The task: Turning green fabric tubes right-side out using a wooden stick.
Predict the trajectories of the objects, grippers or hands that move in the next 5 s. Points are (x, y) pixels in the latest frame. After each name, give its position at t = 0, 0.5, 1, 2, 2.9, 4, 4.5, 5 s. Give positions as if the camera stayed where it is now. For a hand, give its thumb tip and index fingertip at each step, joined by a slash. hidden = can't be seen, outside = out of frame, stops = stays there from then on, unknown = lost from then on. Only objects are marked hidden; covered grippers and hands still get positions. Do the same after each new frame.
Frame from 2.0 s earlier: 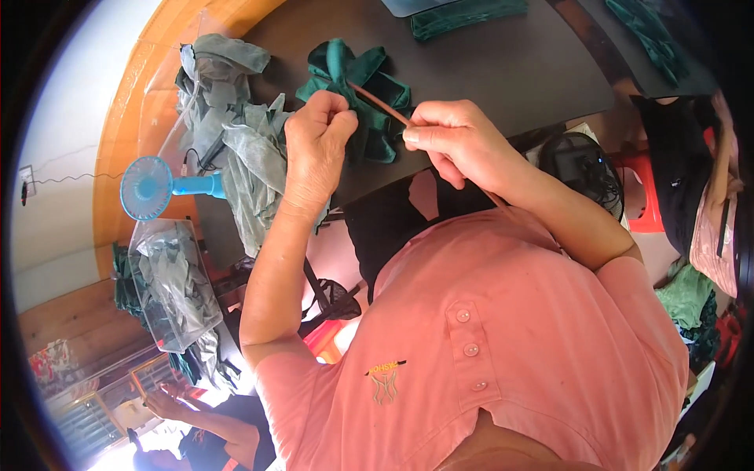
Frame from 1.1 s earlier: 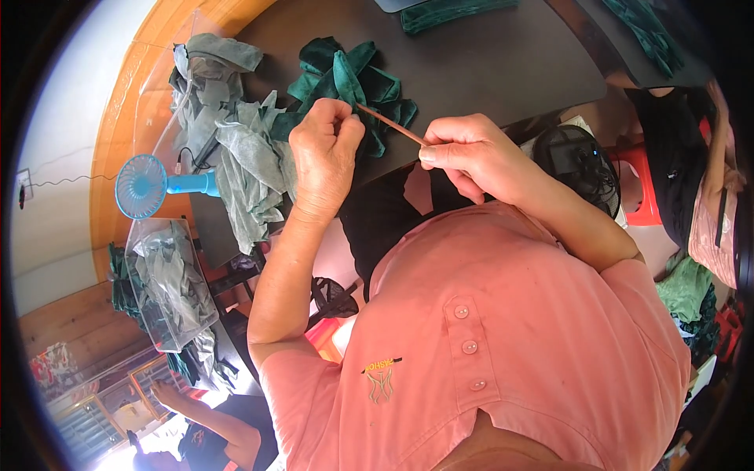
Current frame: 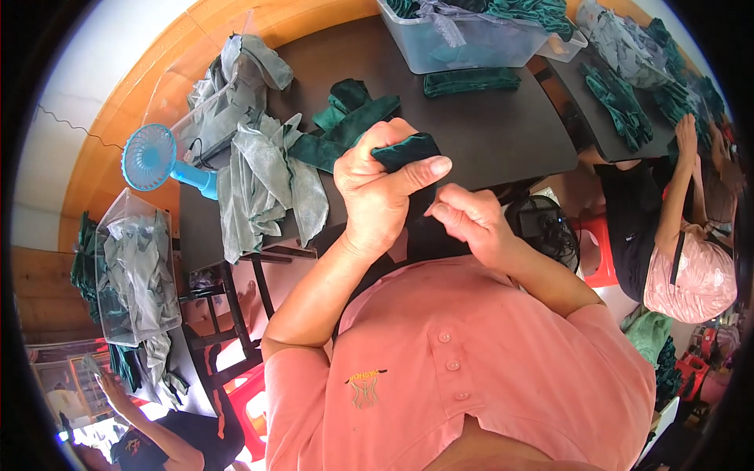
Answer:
wooden stick: (429, 212) (450, 194) (461, 190) (449, 198) hidden (475, 202) (471, 202) (467, 203)
green velvet tube: (417, 177) (430, 193) (430, 186) (426, 194) (425, 216) (434, 163) (463, 171) (444, 203)
left hand: (448, 164)/(425, 155) (409, 159)/(405, 142) (389, 170)/(376, 128) (390, 176)/(401, 154) (406, 181)/(420, 180) (473, 229)/(480, 215) (481, 255)/(453, 211) (467, 187)/(454, 174)
right hand: (439, 208)/(431, 214) (459, 202)/(451, 215) (474, 198)/(466, 213) (456, 205)/(452, 210) (448, 221)/(445, 231) (485, 212)/(483, 230) (489, 192)/(480, 203) (450, 226)/(454, 242)

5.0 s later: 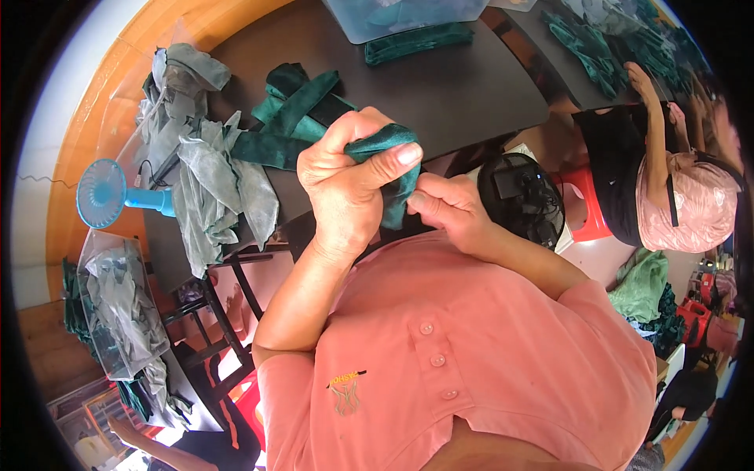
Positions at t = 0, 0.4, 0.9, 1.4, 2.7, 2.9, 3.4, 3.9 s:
green velvet tube: (398, 177) (383, 157) (388, 157) (383, 157) (378, 178) stops
left hand: (418, 156)/(400, 143) (349, 150)/(345, 141) (345, 152)/(349, 124) (355, 157)/(346, 107) (343, 163)/(327, 105) (354, 157)/(364, 115) (349, 155)/(368, 149) (369, 130)/(367, 136)
right hand: (412, 201)/(420, 218) (436, 179)/(434, 194) (428, 179)/(425, 186) (419, 178)/(417, 185) (411, 184)/(424, 217) (415, 187)/(432, 217) (409, 187)/(427, 216) (413, 182)/(423, 213)

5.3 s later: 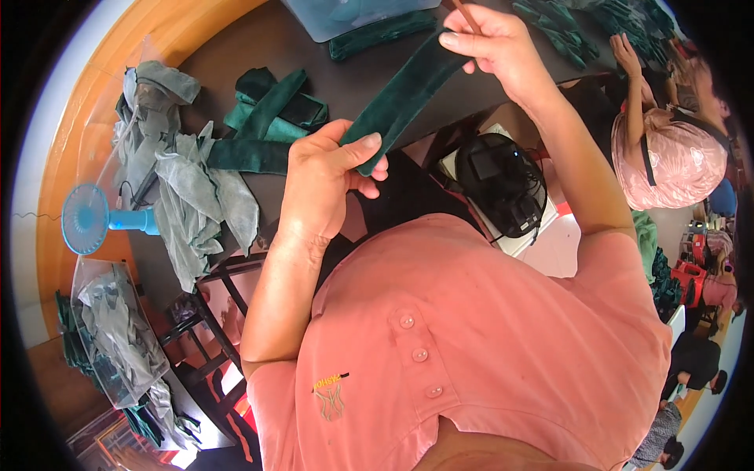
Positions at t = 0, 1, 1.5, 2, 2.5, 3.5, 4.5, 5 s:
wooden stick: (470, 20) (409, 9) (401, 19) (393, 15) (405, 102) (334, 198) (317, 220) (317, 215)
green velvet tube: (403, 98) (373, 38) (370, 41) (367, 34) (377, 28) stops
green velvet tube: hidden hidden hidden hidden (225, 155) (233, 206) (229, 186) (247, 208)
left hand: (379, 135)/(379, 142) (333, 48)/(324, 58) (334, 63)/(318, 62) (335, 57)/(322, 46) (287, 153)/(269, 167) (224, 198)/(211, 194) (243, 210)/(240, 208) (243, 216)/(246, 212)
right hand: (446, 40)/(454, 40) (415, 16)/(423, 12) (422, 20)/(419, 18) (410, 19)/(411, 15) (417, 104)/(424, 137) (345, 207)/(354, 216) (329, 227)/(339, 235) (326, 223)/(337, 231)

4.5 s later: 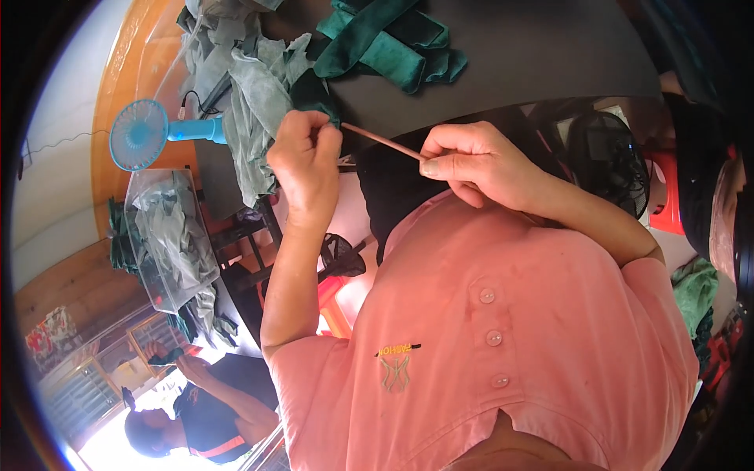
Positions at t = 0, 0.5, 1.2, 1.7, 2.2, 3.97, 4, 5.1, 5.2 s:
wooden stick: (417, 157) (418, 152) (459, 137) (458, 152) (438, 137) hidden hidden (500, 118) (500, 120)
green velvet tube: (316, 99) (334, 127) (381, 114) (374, 96) (379, 100) (473, 132) (474, 132) (468, 115) (468, 117)
left hand: (330, 128)/(326, 126) (328, 135)/(332, 132) (370, 133)/(364, 121) (378, 123)/(375, 122) (381, 131)/(378, 130) (496, 129)/(468, 118) (497, 129)/(469, 118) (419, 97)/(429, 65) (422, 100)/(433, 69)
right hand: (430, 169)/(438, 179) (427, 164)/(437, 175) (469, 150)/(478, 164) (470, 164)/(476, 177) (447, 152)/(451, 166) (485, 169)/(479, 163) (481, 174)/(476, 169) (506, 136)/(496, 129) (505, 137)/(496, 133)

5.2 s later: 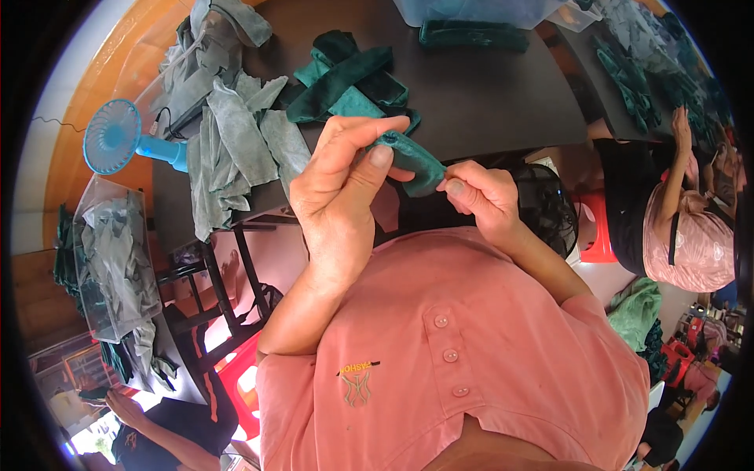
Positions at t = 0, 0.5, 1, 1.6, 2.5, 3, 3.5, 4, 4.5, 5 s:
green velvet tube: (419, 167) (420, 170) (423, 162) (431, 178) (427, 181) (427, 177) (434, 181) (427, 187) (433, 192) (443, 186)
left hand: (386, 149)/(399, 124) (384, 150)/(399, 128) (387, 166)/(401, 137) (401, 160)/(422, 153) (420, 148)/(417, 129) (417, 141)/(412, 118) (428, 150)/(431, 132) (413, 157)/(423, 138) (411, 163)/(421, 165) (416, 170)/(408, 171)
right hand: (448, 186)/(439, 183) (444, 185)/(446, 177) (450, 187)/(438, 188) (449, 195)/(447, 190) (451, 193)/(445, 194) (453, 190)/(446, 194) (455, 196)/(448, 202) (451, 199)/(445, 215) (452, 200)/(455, 222) (463, 198)/(462, 220)

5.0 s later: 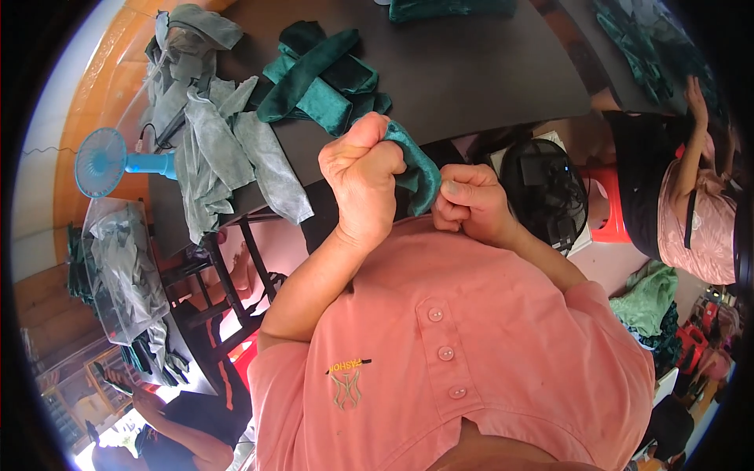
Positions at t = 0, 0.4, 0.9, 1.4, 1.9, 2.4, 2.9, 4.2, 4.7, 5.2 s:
wooden stick: hidden hidden hidden hidden hidden hidden hidden (521, 85) (483, 139) (482, 97)
green velvet tube: (421, 172) (419, 166) (417, 165) (409, 146) (414, 150) (411, 164) (424, 167) (411, 177) (420, 191) (377, 115)
left hand: (389, 157)/(378, 160) (391, 161)/(382, 167) (386, 158)/(380, 168) (378, 145)/(386, 135) (392, 385)/(439, 399) (390, 130)/(388, 122) (391, 128)/(393, 118) (390, 162)/(397, 136) (389, 165)/(394, 136) (316, 79)/(310, 58)
right hand: (446, 182)/(447, 206) (447, 178)/(455, 203) (447, 179)/(459, 206) (446, 163)/(450, 195) (445, 178)/(454, 202) (443, 184)/(442, 205) (460, 184)/(466, 204) (471, 90)/(466, 99) (411, 175)/(423, 164) (483, 65)/(464, 104)

